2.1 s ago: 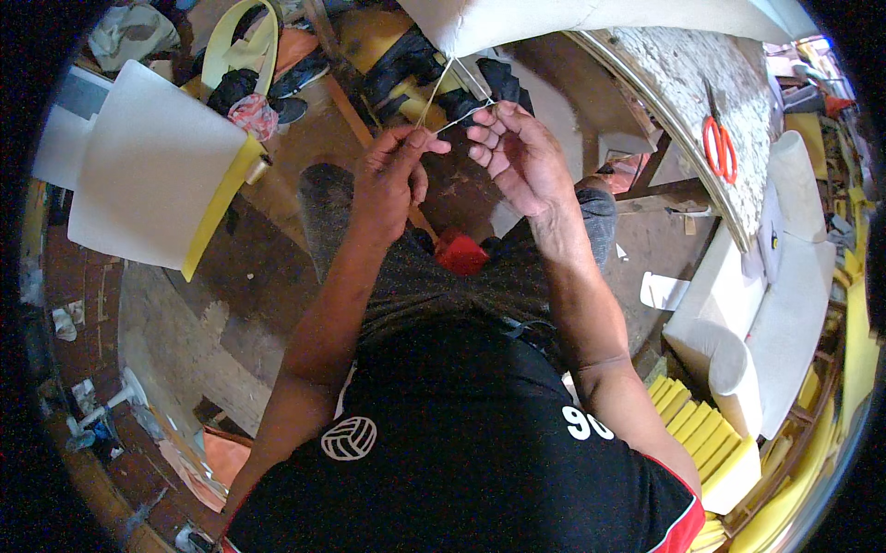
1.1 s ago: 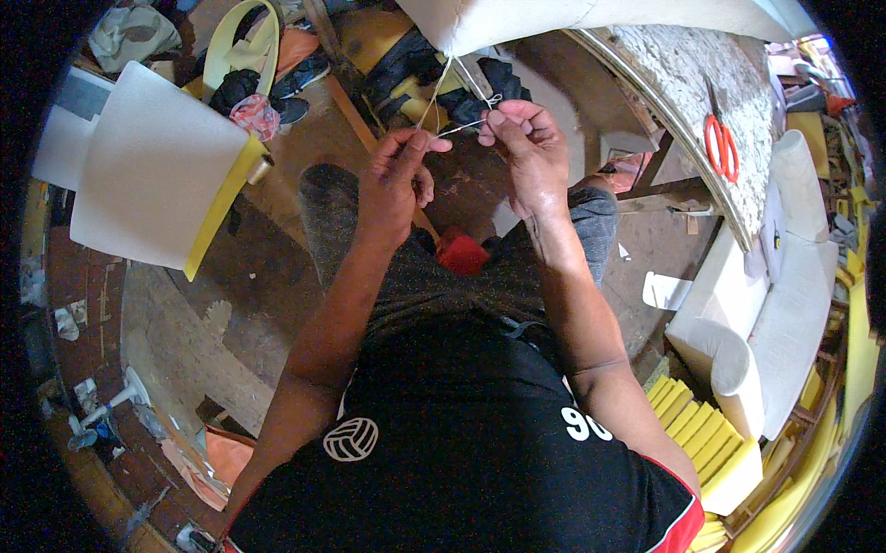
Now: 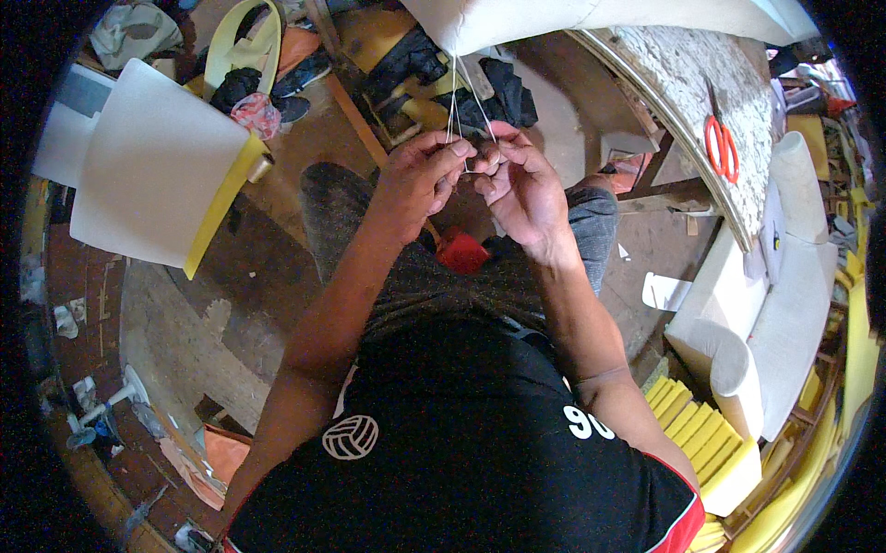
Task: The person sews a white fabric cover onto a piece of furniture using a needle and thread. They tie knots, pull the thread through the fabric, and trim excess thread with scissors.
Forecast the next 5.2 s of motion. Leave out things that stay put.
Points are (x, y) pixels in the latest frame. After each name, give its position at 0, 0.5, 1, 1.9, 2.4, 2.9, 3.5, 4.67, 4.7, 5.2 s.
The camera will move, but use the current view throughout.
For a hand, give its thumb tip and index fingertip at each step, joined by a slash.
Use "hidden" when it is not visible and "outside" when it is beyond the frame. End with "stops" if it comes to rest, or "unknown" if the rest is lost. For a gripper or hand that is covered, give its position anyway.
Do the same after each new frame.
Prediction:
white thread with curved needle: (461, 113) (460, 110) (461, 112) (459, 126) (460, 148) (466, 115) stops
left hand: (460, 145)/(468, 150) (457, 122)/(460, 129) (452, 149)/(464, 154) (452, 170)/(469, 148) (447, 142)/(469, 142) (442, 144)/(458, 146) (440, 144)/(451, 149) stops
right hand: (506, 147)/(492, 126) (499, 148)/(490, 136) (505, 147)/(502, 132) (459, 222)/(451, 210) (470, 312)/(467, 308) (529, 143)/(523, 136) (534, 155)/(524, 148) (520, 158)/(502, 148) stops

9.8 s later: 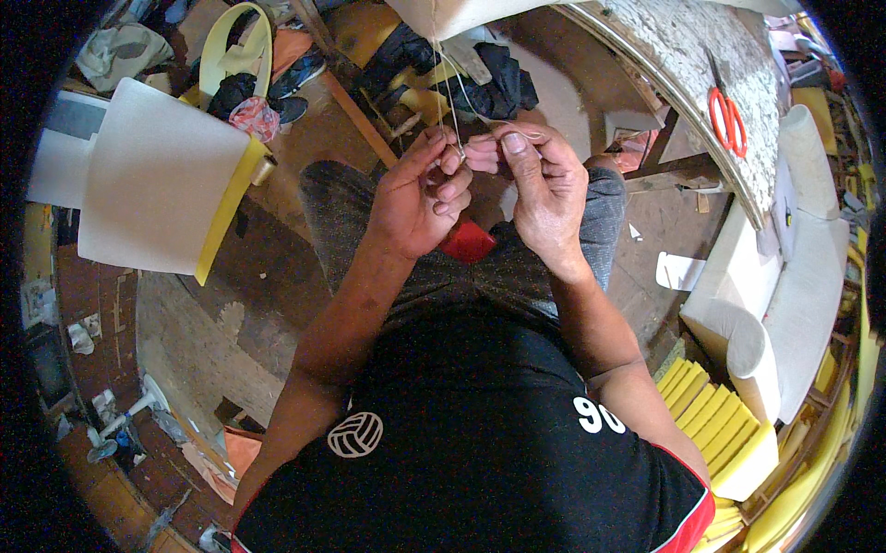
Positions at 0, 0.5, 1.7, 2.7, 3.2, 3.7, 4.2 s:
right hand: (515, 138)/(497, 131) (516, 139)/(498, 131) (515, 137)/(501, 132) (509, 163)/(507, 151) (509, 163)/(508, 150) (506, 165)/(504, 152) (527, 147)/(509, 137)

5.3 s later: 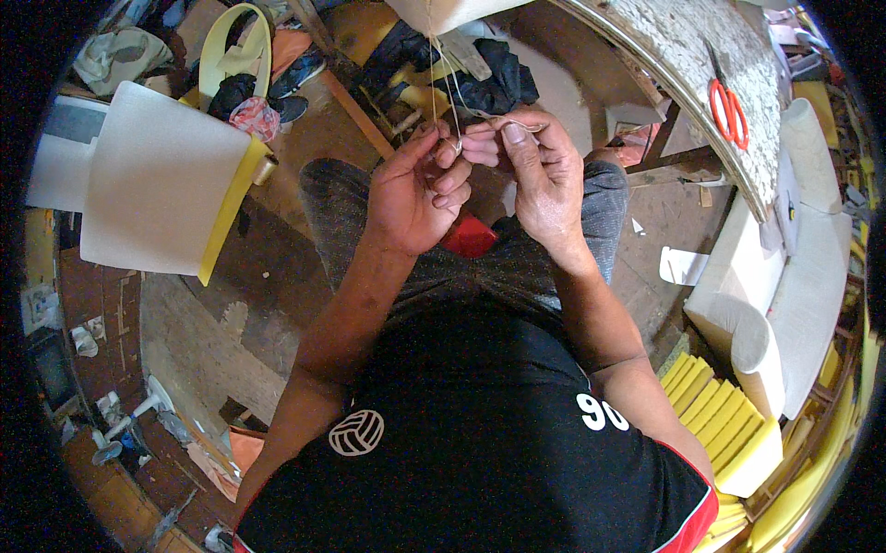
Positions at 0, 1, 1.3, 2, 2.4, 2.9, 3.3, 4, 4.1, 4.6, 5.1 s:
left hand: (423, 129)/(444, 131) (424, 128)/(444, 131) (427, 129)/(443, 134) (433, 129)/(436, 128) (435, 129)/(437, 129) (437, 125)/(442, 124) (436, 120)/(442, 120) (433, 114)/(441, 117) (438, 116)/(444, 117) (443, 121)/(449, 117) (455, 117)/(457, 122)
right hand: (514, 126)/(495, 125) (518, 126)/(496, 123) (513, 125)/(494, 125) (492, 120)/(473, 125) (489, 118)/(473, 122) (480, 132)/(464, 137) (489, 138)/(472, 135) (509, 131)/(488, 126) (510, 129)/(488, 128) (508, 133)/(486, 134) (506, 138)/(483, 145)

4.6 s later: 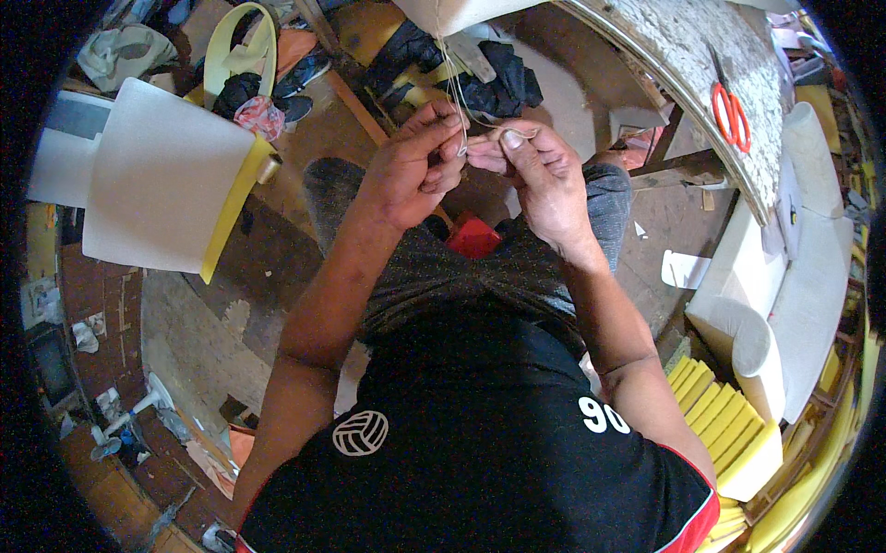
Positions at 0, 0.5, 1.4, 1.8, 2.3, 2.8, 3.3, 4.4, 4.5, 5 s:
white thread with curved needle: (458, 97) (464, 97) (451, 96) (455, 98) (444, 91) (512, 117) (543, 149) (446, 93) (446, 91) (449, 75)
left hand: (449, 121)/(455, 117) (461, 117)/(463, 122) (428, 154)/(438, 157) (423, 160)/(434, 166) (394, 154)/(415, 154) (417, 88)/(423, 79) (457, 66)/(464, 50) (441, 86)/(449, 74) (439, 85)/(447, 66) (447, 87)/(449, 51)
right hand: (514, 134)/(492, 134) (511, 138)/(488, 145) (560, 113)/(546, 100) (476, 116)/(460, 126) (525, 172)/(509, 157) (585, 244)/(573, 244) (618, 295)/(607, 301) (540, 105)/(518, 92) (528, 88)/(508, 75) (497, 73)/(494, 56)

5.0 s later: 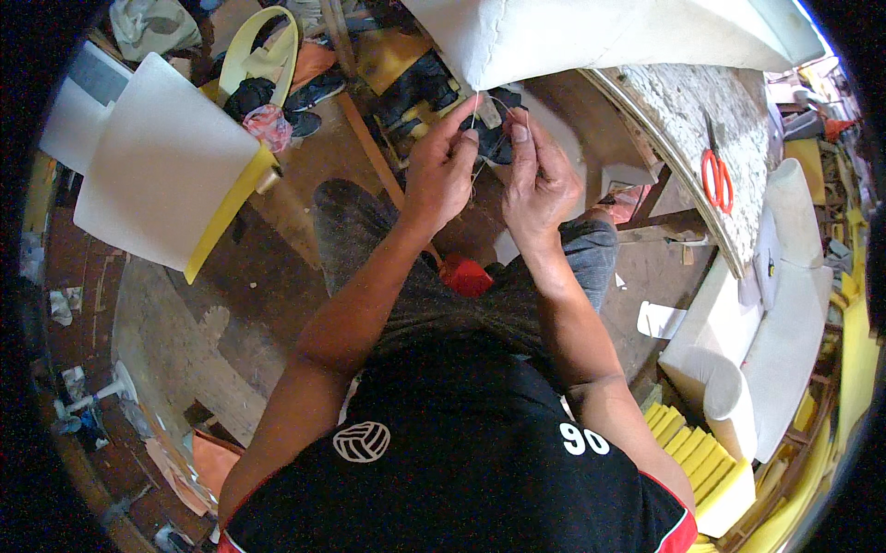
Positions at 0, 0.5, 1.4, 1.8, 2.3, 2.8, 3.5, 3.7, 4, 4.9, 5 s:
white thread with curved needle: (476, 124) (471, 123) (474, 116) (475, 112) (472, 114) (469, 120) (467, 103) (476, 102) stops
left hand: (471, 135)/(477, 101) (464, 135)/(472, 96) (467, 137)/(471, 98) (465, 131)/(474, 100) (469, 138)/(468, 102) (458, 155)/(464, 138) (444, 149)/(457, 142) (431, 152)/(437, 145) (443, 127)/(445, 114) (483, 103)/(481, 98) (487, 107)/(483, 102)
right hand: (521, 131)/(520, 114) (513, 125)/(514, 111) (502, 124)/(503, 111) (478, 131)/(482, 112) (503, 106)/(489, 98) (501, 114)/(489, 108) (491, 113)/(478, 105) (488, 117)/(469, 113) (495, 120)/(469, 120) (493, 120)/(477, 129) (501, 125)/(479, 129)

